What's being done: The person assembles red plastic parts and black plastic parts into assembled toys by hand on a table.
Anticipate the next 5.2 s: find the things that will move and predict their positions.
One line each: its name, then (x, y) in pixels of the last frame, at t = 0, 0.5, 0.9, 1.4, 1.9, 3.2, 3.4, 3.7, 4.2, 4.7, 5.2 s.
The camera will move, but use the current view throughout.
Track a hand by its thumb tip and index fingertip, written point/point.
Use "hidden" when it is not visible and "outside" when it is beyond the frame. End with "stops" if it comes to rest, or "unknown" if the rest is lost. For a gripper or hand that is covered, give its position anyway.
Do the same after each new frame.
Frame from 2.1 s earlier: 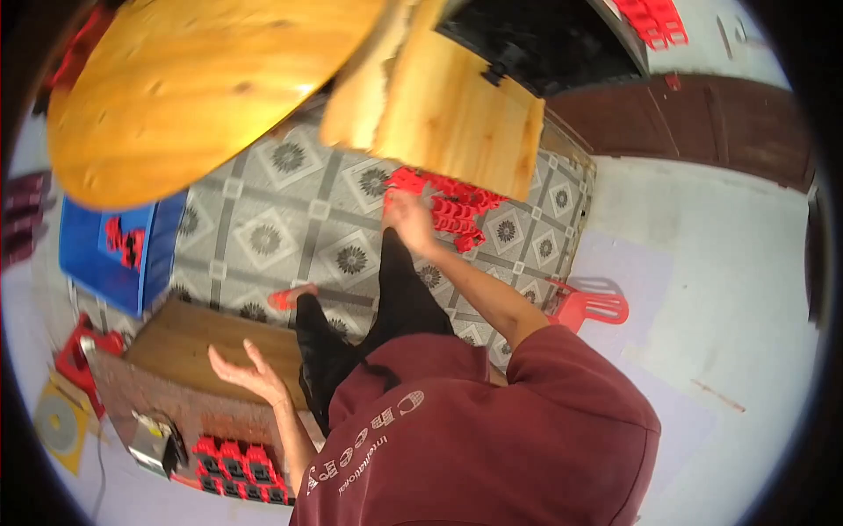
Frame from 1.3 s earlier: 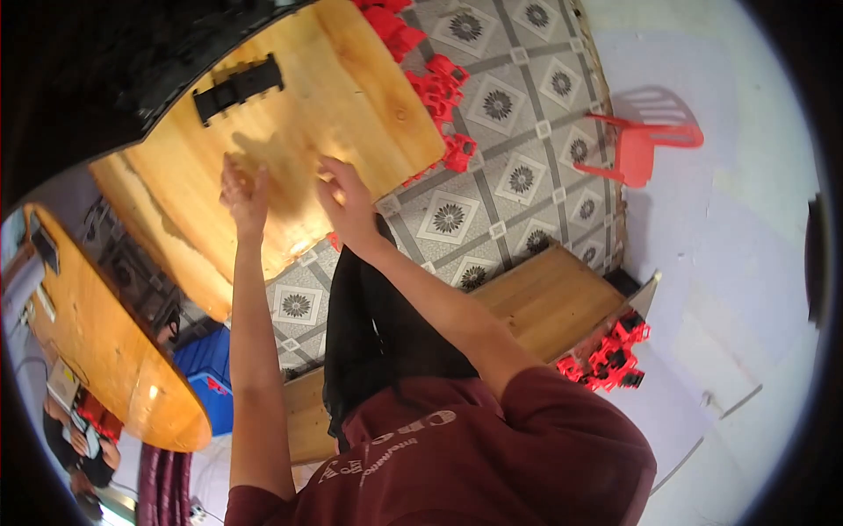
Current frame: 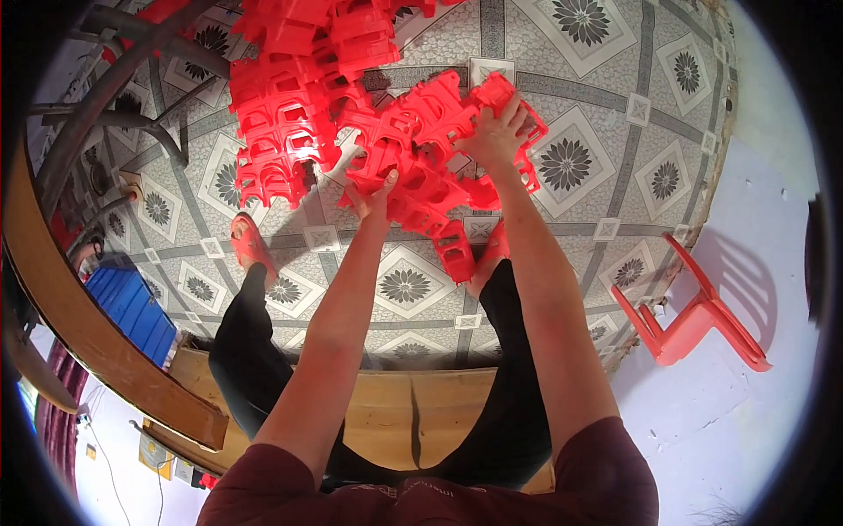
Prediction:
stack of red plastic shells: (435, 151) (549, 368) hidden hidden hidden hidden hidden hidden hidden hidden hidden
left hand: (394, 174)/(352, 179) (458, 304)/(423, 276) (77, 425)/(50, 388) unknown
right hand: (460, 143)/(488, 108) (596, 247)/(657, 205) unknown

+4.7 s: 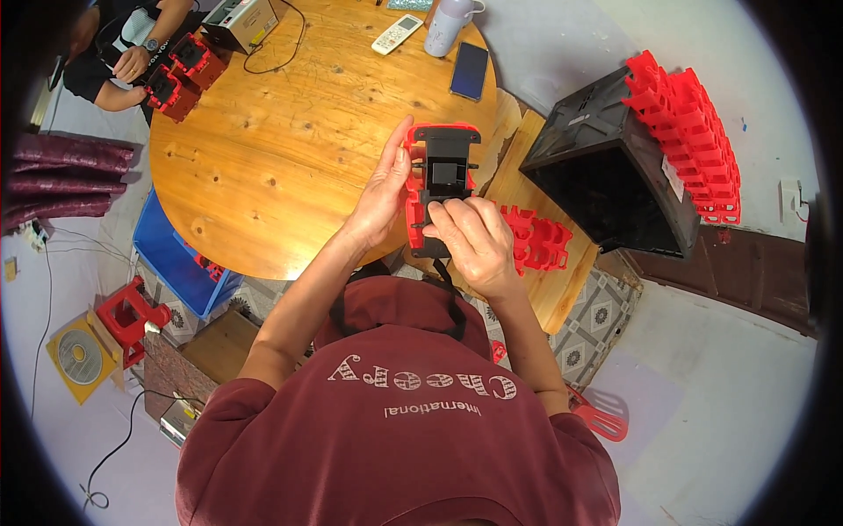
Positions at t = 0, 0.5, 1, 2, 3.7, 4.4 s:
stack of red plastic shells: (537, 239) (537, 239) (537, 239) (537, 239) (515, 257) (500, 273)
red plastic toy shell: (418, 191) (419, 191) (418, 191) (408, 167) (326, 75) (326, 75)
black plastic chassis: (447, 187) (453, 188) (445, 189) (413, 162) (325, 66) (325, 66)
red plastic toy shell: hidden hidden hidden hidden (557, 230) (533, 217)
left hand: (403, 146)/(407, 119) (412, 145)/(423, 129) (412, 143)/(423, 126) (401, 152)/(376, 121) (541, 240)/(537, 221) (540, 214)/(529, 199)
right hand: (433, 230)/(439, 206) (439, 228)/(444, 206) (438, 229)/(438, 209) (427, 198)/(428, 167) (556, 258)/(560, 263) (563, 239)/(557, 231)

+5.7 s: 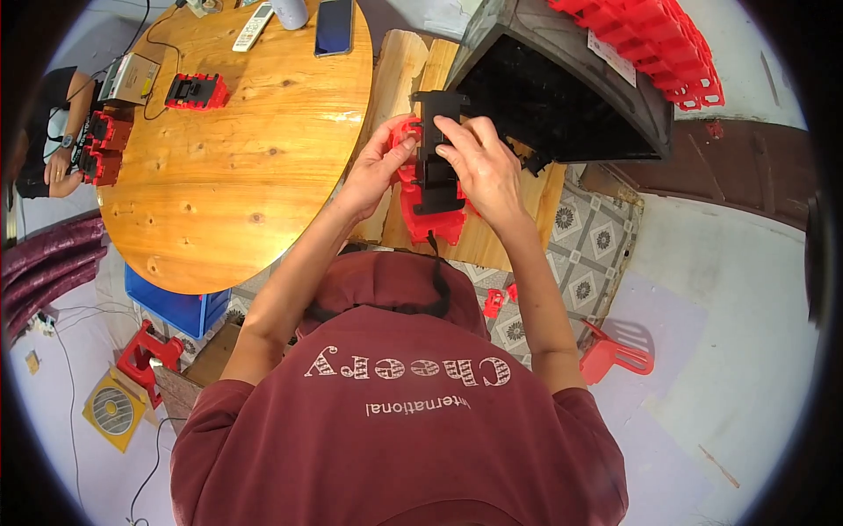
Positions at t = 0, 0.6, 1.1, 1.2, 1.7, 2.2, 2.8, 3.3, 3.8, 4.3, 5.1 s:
red plastic toy shell: (410, 155) (385, 151) (380, 180) (379, 190) (270, 158) (197, 163) (191, 139) stops
black plastic chassis: (439, 151) (412, 144) (401, 168) (404, 177) (271, 152) (198, 156) (177, 138) stops
red plastic toy shell: (496, 189) (496, 189) (496, 189) (496, 189) (496, 189) (496, 189) (496, 189) (496, 189) (501, 188) (511, 178) (415, 186)
black plastic chassis: hidden (497, 144) (497, 144) (497, 144) (497, 144) (497, 144) (497, 144) (500, 143) (518, 229) (517, 220) (497, 194)
left hand: (409, 139)/(411, 117) (360, 129)/(362, 93) (381, 147)/(370, 108) (382, 151)/(373, 114) (251, 163)/(246, 138) (200, 153)/(190, 157) (171, 143)/(176, 148) (380, 168)/(368, 140) (496, 212)/(496, 187) (484, 193)/(502, 174) (407, 155)/(413, 160)
right hand: (443, 150)/(447, 122) (433, 177)/(456, 168) (416, 172)/(442, 157) (406, 144)/(429, 118) (303, 175)/(303, 141) (295, 179)/(303, 158) (469, 198)/(480, 197) (494, 155)/(511, 137) (512, 223)/(527, 227) (522, 192)/(517, 181) (508, 192)/(518, 189)

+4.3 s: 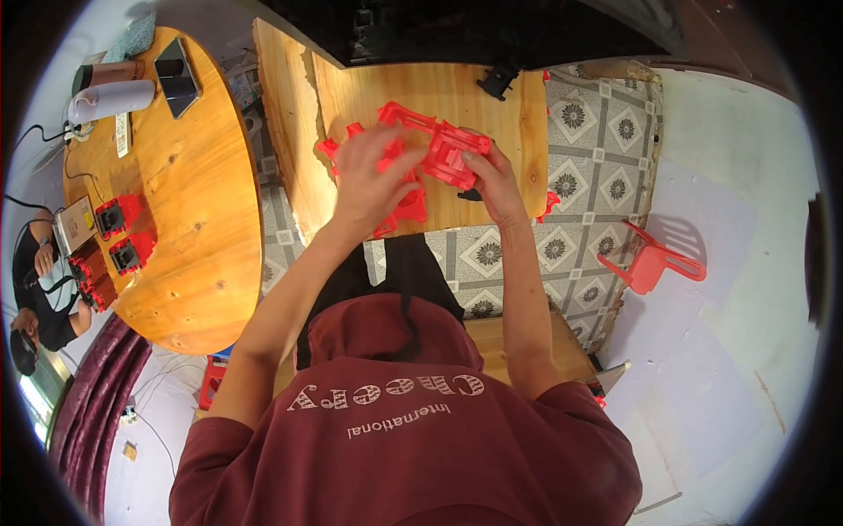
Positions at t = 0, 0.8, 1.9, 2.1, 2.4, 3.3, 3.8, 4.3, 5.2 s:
red plastic toy shell: (437, 145) (323, 210) (173, 264) (168, 272) (157, 291) (151, 357) (157, 359) (179, 335) (181, 304)
black plastic chassis: (470, 193) (454, 145) (133, 314) (136, 329) (136, 370) (143, 386) (145, 396) (169, 365) (169, 328)
left hand: (406, 182)/(415, 154) (291, 188)/(314, 175) (139, 272)/(152, 229) (131, 278)/(144, 227) (131, 302)/(125, 243) (135, 370)/(111, 272) (136, 364)/(116, 276) (136, 302)/(135, 256) (200, 308)/(182, 270)
right hand: (462, 157)/(457, 135) (463, 140)/(479, 129) (182, 308)/(144, 318) (187, 321)/(151, 336) (160, 351)/(143, 356) (141, 337)/(149, 349) (144, 342)/(155, 350) (139, 302)/(130, 257) (202, 298)/(188, 259)

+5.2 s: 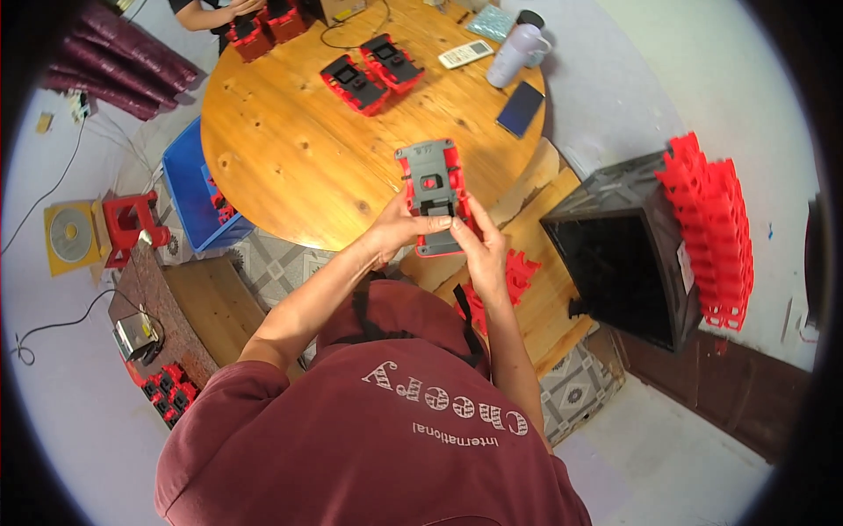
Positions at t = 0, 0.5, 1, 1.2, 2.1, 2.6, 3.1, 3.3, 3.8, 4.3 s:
stack of red plastic shells: (507, 280) (507, 280) (507, 280) (507, 280) (486, 287) (505, 289) (491, 298) stops
red plastic toy shell: (435, 197) (325, 115) stops
black plastic chassis: (431, 195) (326, 106) stops
red plastic toy shell: hidden hidden hidden hidden (507, 263) (531, 249) (523, 273) (517, 265) (511, 248) (505, 233)
black plastic chassis: (578, 308) (578, 308) (578, 308) (578, 308) (578, 308) (578, 308) (547, 314) (562, 297) (525, 263) (534, 255)
left hand: (449, 224)/(445, 185) (340, 108)/(335, 103) (376, 198)/(351, 170) (424, 248)/(421, 223) (479, 281)/(465, 260) (524, 267)/(510, 238) (507, 258)/(503, 247) (502, 261)/(499, 234) (497, 236)/(510, 215) (492, 221)/(505, 190)
right hand: (455, 222)/(464, 193) (475, 290)/(476, 282) (580, 297)/(600, 304) (601, 302)/(605, 314) (517, 269)/(534, 260) (524, 290)/(537, 288) (550, 314)/(558, 314) (568, 303)/(566, 300) (571, 281)/(579, 267) (530, 290)/(547, 270)

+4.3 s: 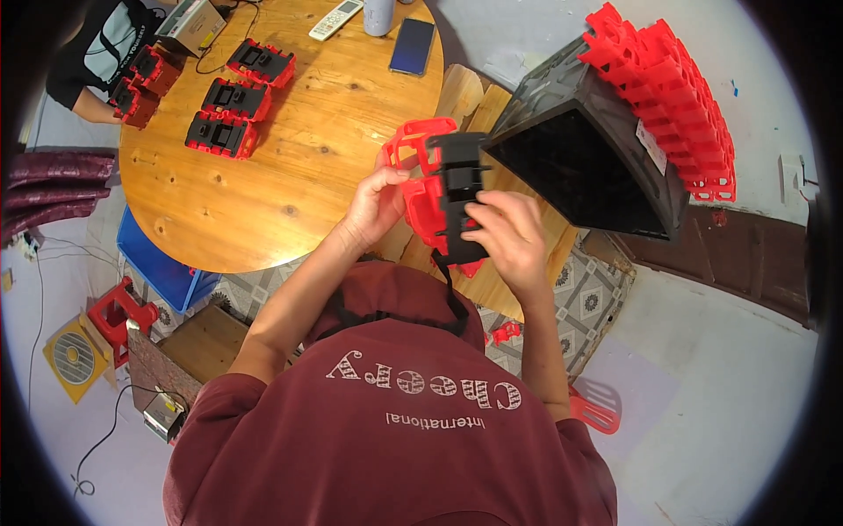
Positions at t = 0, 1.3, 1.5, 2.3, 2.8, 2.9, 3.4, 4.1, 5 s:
stack of red plastic shells: (464, 266) (464, 266) (464, 266) (464, 266) (464, 266) (464, 266) (464, 266) (471, 240) (462, 241)
red plastic toy shell: (263, 67) (263, 67) (263, 67) (264, 66) (243, 61) (246, 58) (262, 59) stops
black plastic chassis: (259, 60) (259, 60) (259, 60) (259, 62) (241, 58) (244, 54) (252, 49) stops
red plastic toy shell: (240, 103) (240, 103) (240, 103) (240, 103) (222, 93) (224, 90) (244, 90) stops
black plastic chassis: (234, 97) (234, 97) (234, 97) (234, 97) (216, 89) (219, 85) (233, 80) stops
red plastic toy shell: (224, 138) (224, 138) (224, 138) (224, 138) (209, 127) (210, 123) (225, 122) stops
black plastic chassis: (216, 133) (216, 133) (216, 133) (216, 133) (202, 122) (205, 117) (212, 113) stops
red plastic toy shell: (423, 184) (379, 172) (345, 190) (203, 191) (191, 164) (193, 159) (210, 158) stops
black plastic chassis: (460, 197) (391, 167) (357, 183) (211, 185) (200, 160) (201, 157) stops
red plastic toy shell: hidden hidden hidden hidden hidden hidden (475, 212) (515, 188) (443, 219)
left hand: (404, 177)/(413, 137) (356, 136)/(359, 124) (353, 202)/(295, 152) (219, 180)/(202, 184) (217, 157)/(188, 168) (218, 155)/(191, 166) (328, 209)/(310, 178) (470, 261)/(488, 228) (438, 215)/(424, 199)
right hand: (471, 235)/(479, 209) (410, 191)/(421, 142) (372, 219)/(370, 177) (273, 92)/(303, 39) (252, 88)/(261, 41) (257, 86)/(267, 40) (445, 250)/(462, 240) (518, 215)/(518, 222) (514, 209)/(517, 207)

